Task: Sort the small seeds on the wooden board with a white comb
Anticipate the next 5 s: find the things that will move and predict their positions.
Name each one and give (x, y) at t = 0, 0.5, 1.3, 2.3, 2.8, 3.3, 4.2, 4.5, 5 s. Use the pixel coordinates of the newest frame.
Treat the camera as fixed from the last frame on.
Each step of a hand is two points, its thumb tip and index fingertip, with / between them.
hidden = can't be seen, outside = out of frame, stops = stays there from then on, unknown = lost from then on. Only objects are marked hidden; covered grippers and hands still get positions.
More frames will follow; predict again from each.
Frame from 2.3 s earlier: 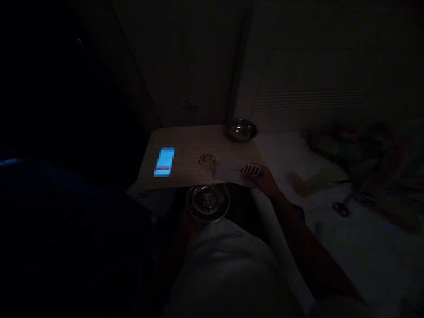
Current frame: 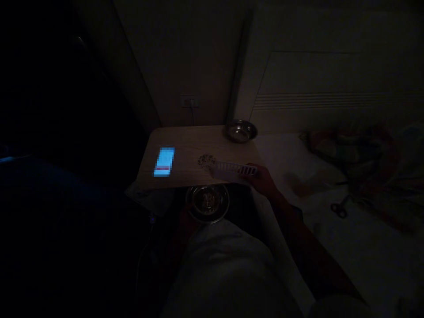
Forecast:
white comb: (235, 171) (233, 175) (219, 168) (212, 160) (214, 166) (222, 152) (205, 163) (208, 163) (213, 162)
pile of small seeds: (207, 163) (207, 161) (207, 159) hidden hidden (205, 167) (200, 165) stops
right hand: (242, 176)/(243, 175) (239, 179)/(242, 178) (224, 171)/(226, 169) (218, 162)/(217, 161) (220, 171)/(219, 168) (225, 156)/(227, 156) (206, 167)/(207, 165) (210, 167)/(210, 165) (214, 165)/(215, 162)

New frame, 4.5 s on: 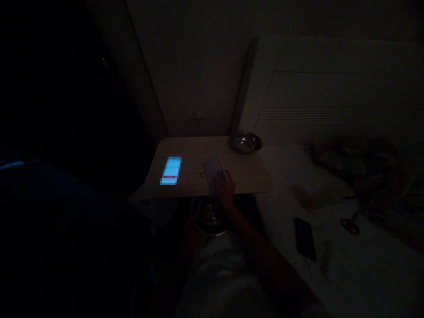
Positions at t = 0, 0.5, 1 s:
white comb: (215, 173) (220, 172) (207, 175)
pile of small seeds: (205, 175) (205, 175) (222, 175)
right hand: (217, 177)/(217, 175) (221, 175)/(222, 173) (208, 181)/(208, 176)

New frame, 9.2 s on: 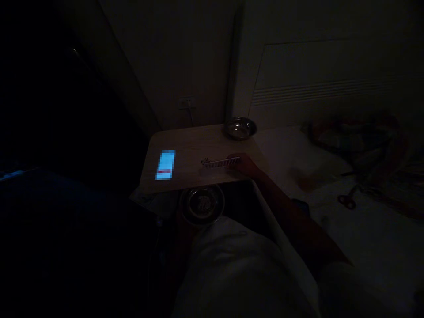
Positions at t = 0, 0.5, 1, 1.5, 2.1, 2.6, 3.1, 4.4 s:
white comb: (221, 164) (221, 157) (228, 155) (227, 161) (229, 163) (227, 164) (231, 159) (218, 156)
right hand: (227, 168)/(226, 165) (225, 160)/(226, 157) (232, 158)/(232, 155) (233, 163)/(232, 160) (234, 166)/(233, 163) (232, 167)/(232, 165) (236, 162)/(235, 159) (225, 158)/(223, 156)

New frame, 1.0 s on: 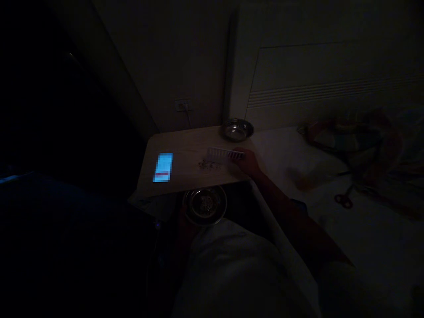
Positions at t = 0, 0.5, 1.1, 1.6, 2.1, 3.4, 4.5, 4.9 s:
white comb: (225, 156) (225, 162) (226, 164) (224, 165) (229, 160) (216, 157) (217, 165) (216, 171)
right hand: (230, 159)/(230, 156) (231, 165)/(229, 161) (232, 167)/(231, 164) (230, 168)/(229, 166) (233, 163)/(233, 160) (223, 160)/(221, 157) (223, 166)/(222, 164) (222, 175)/(223, 172)

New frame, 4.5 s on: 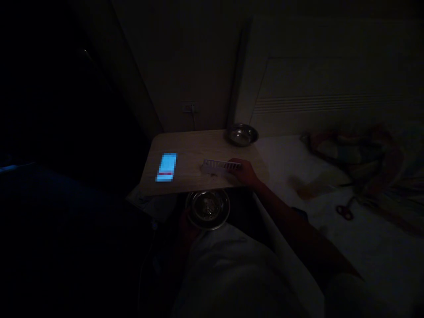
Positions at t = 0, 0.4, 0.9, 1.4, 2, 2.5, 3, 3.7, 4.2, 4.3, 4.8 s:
white comb: (222, 168) (221, 173) (218, 178) (212, 169) (215, 165) (236, 165) (238, 166) (233, 169) (232, 177) (232, 177) (233, 180)
right hand: (228, 170)/(227, 167) (227, 178)/(227, 175) (223, 181)/(224, 178) (217, 175)/(218, 172) (218, 169)/(219, 167) (241, 168)/(242, 165) (242, 170)/(241, 168) (239, 173)/(237, 170) (239, 182)/(238, 180) stops

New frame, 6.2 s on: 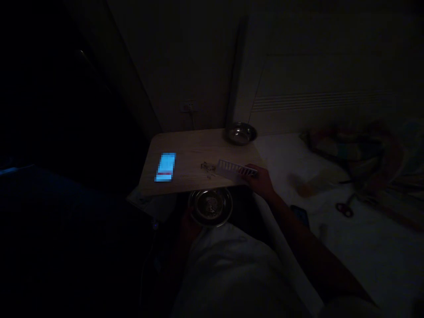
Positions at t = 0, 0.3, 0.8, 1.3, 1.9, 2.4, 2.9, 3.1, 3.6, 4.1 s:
white comb: (237, 171) (236, 171) (234, 172) (230, 175) (233, 177) (232, 184) (231, 176) (236, 173) (232, 175) (231, 177)
right hand: (241, 176)/(241, 173) (241, 175)/(240, 173) (242, 176)/(240, 173) (240, 179)/(237, 176) (241, 181)/(239, 179) (240, 188)/(238, 185) (235, 183)/(237, 182) (239, 180)/(240, 178) (237, 181)/(238, 179) (237, 183)/(237, 181)

